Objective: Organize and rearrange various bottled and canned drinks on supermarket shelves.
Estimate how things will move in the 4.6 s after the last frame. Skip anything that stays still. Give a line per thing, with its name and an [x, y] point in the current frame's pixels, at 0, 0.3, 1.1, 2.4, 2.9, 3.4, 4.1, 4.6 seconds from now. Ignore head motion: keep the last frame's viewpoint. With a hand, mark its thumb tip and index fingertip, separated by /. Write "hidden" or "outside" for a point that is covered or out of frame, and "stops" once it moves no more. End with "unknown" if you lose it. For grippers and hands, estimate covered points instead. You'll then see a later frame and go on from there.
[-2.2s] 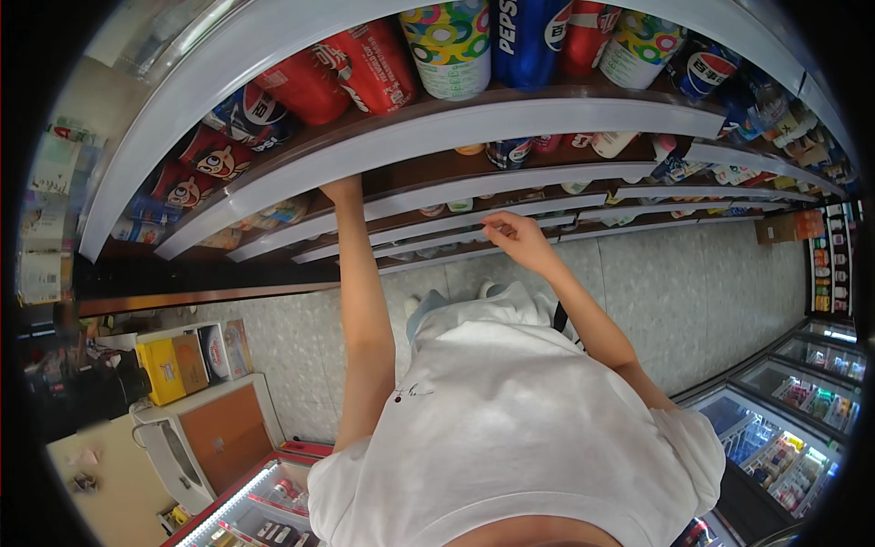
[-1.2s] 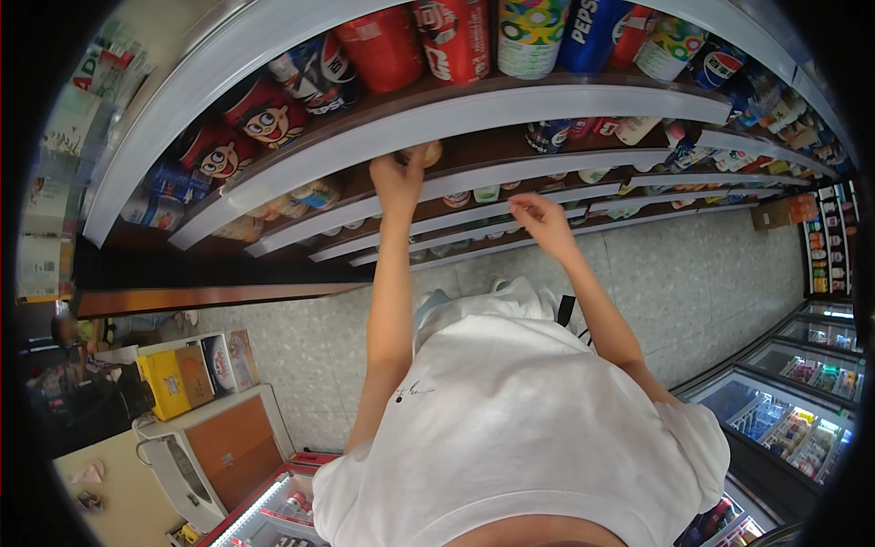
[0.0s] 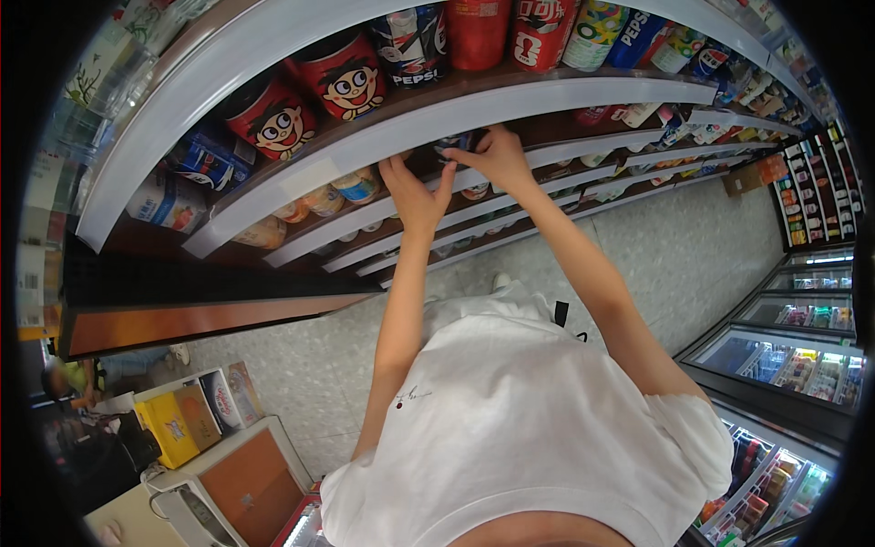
dark blue Pepsi can: [455, 142] [433, 153] stops
left hand: [450, 166]/[388, 144] [453, 163]/[393, 139] [440, 158]/[394, 142] [442, 160]/[398, 144] [444, 156]/[399, 141] [442, 155]/[398, 139] [455, 154]/[408, 144] [530, 94]/[514, 76]
right hand: [447, 157]/[470, 123] [451, 151]/[463, 129] [577, 107]/[602, 104] [490, 111]/[498, 100] [535, 96]/[547, 87] [455, 144]/[467, 121] [647, 119]/[661, 116] [632, 118]/[644, 110]

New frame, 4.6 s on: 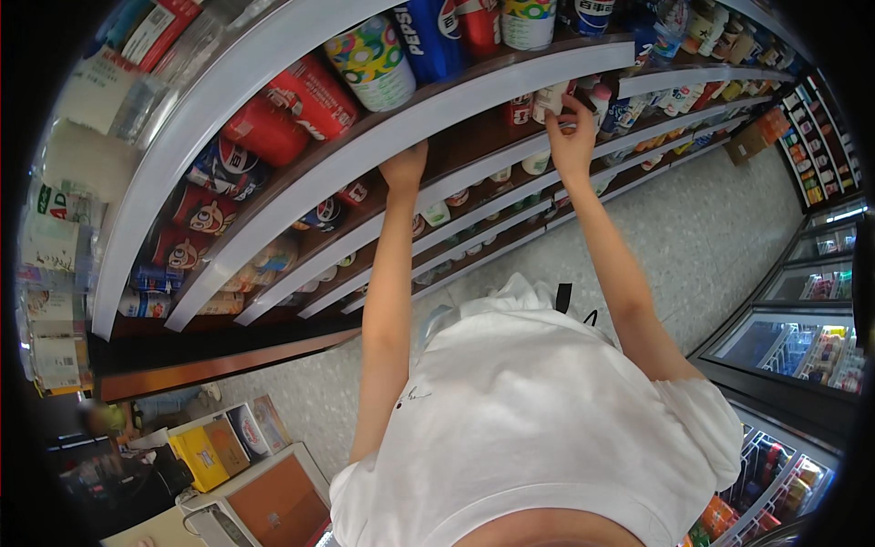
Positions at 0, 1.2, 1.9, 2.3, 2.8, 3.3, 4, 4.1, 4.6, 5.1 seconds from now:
yellow drink container: hidden hidden hidden hidden [416, 163] [405, 163] [390, 163] [387, 163] hidden hidden
dark Pepsi can: hidden hidden hidden hidden hidden hidden [434, 143] [424, 152] [388, 173] [378, 176]
left hand: [423, 123]/[403, 110] [387, 132]/[381, 125] [377, 127]/[370, 119] [403, 122]/[395, 112] [409, 142]/[390, 132] [410, 148]/[384, 140] [424, 162]/[364, 152] [428, 173]/[365, 161] [417, 171]/[358, 165] [404, 169]/[344, 170]
right hand: [546, 113]/[561, 98] [530, 135]/[536, 117] [512, 144]/[514, 133] [508, 142]/[509, 132] [471, 131]/[472, 120] [420, 111]/[427, 98] [425, 125]/[431, 102] [420, 137]/[424, 112] [396, 174]/[404, 148] [513, 112]/[540, 89]

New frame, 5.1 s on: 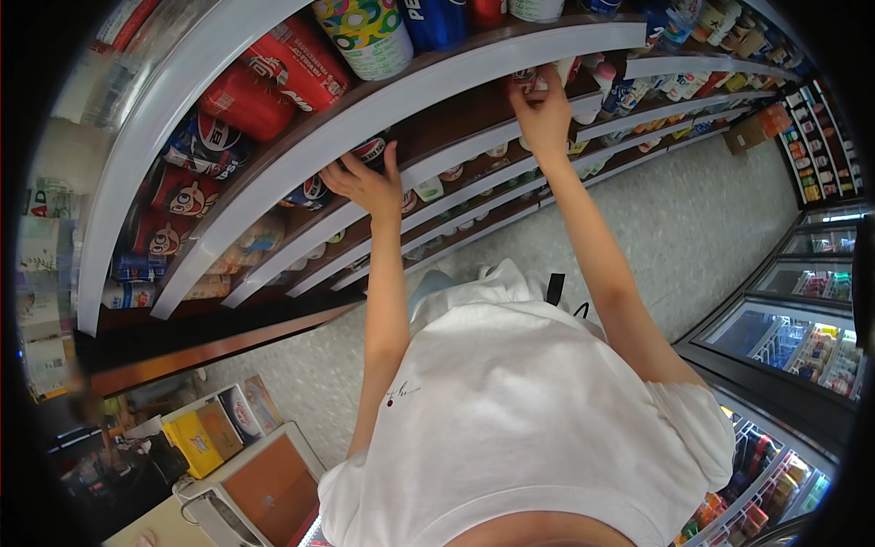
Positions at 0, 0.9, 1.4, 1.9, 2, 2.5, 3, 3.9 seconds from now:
right hand: [514, 87]/[543, 65] [406, 104]/[417, 87] [404, 98]/[412, 82] [458, 64]/[471, 50] [455, 68]/[466, 51] [402, 126]/[407, 102] [485, 66]/[500, 47] [484, 58]/[497, 48]

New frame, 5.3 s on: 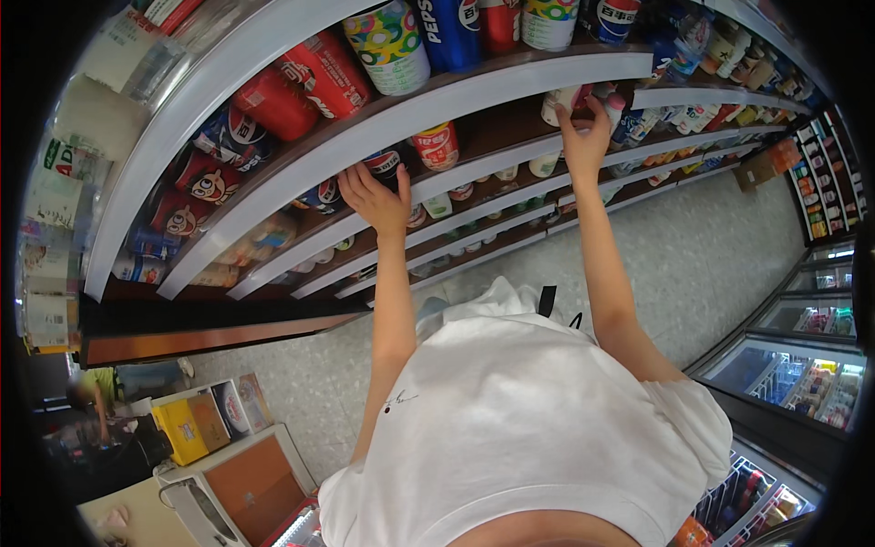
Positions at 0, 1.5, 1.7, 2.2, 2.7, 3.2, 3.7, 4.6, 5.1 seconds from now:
dark red drink bottle: [584, 98] [594, 99] [581, 100] [466, 133] [458, 130] stops
blue-labelled drink container: hidden hidden hidden hidden hidden hidden [516, 119] [495, 119] hidden
right hand: [557, 108]/[586, 98] [578, 89]/[611, 82] [558, 96]/[587, 84] [462, 144]/[472, 108] [487, 114]/[498, 96] [546, 71]/[555, 63] [497, 120]/[521, 90] [481, 111]/[504, 84] [482, 98]/[485, 85]

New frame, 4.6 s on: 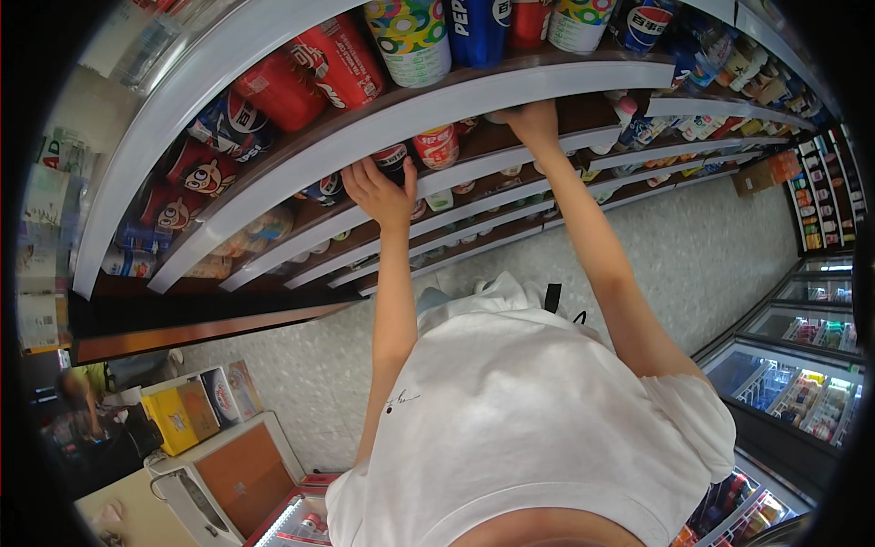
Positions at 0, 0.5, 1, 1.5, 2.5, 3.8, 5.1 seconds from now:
left hand: [407, 158]/[362, 151] [408, 161]/[360, 153] [411, 158]/[364, 149] [406, 161]/[364, 149] [389, 302]/[387, 294] [494, 297]/[487, 298] [648, 247]/[642, 247]
right hand: [488, 106]/[514, 79] [489, 93]/[492, 80] [501, 95]/[509, 86] [558, 150]/[557, 144] [537, 371]/[540, 377] [638, 330]/[634, 333] [737, 285]/[735, 288]

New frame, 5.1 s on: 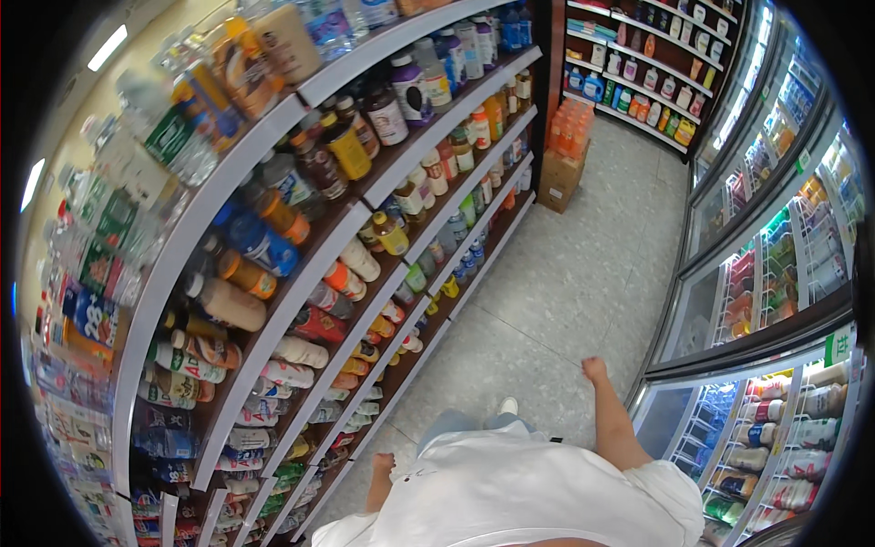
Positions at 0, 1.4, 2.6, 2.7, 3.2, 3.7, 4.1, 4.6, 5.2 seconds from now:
left hand: [402, 457]/[399, 458] [501, 145]/[498, 143] [474, 93]/[463, 85] [474, 94]/[463, 86] [473, 90]/[461, 83] [469, 88]/[459, 82] stops
right hand: [582, 361]/[583, 365] [581, 276]/[585, 282] [556, 194]/[559, 196] [555, 189]/[557, 191] [525, 149]/[525, 153] [533, 56]/[526, 57] [617, 17]/[612, 9] [650, 27]/[644, 22] [500, 31]/[495, 27]

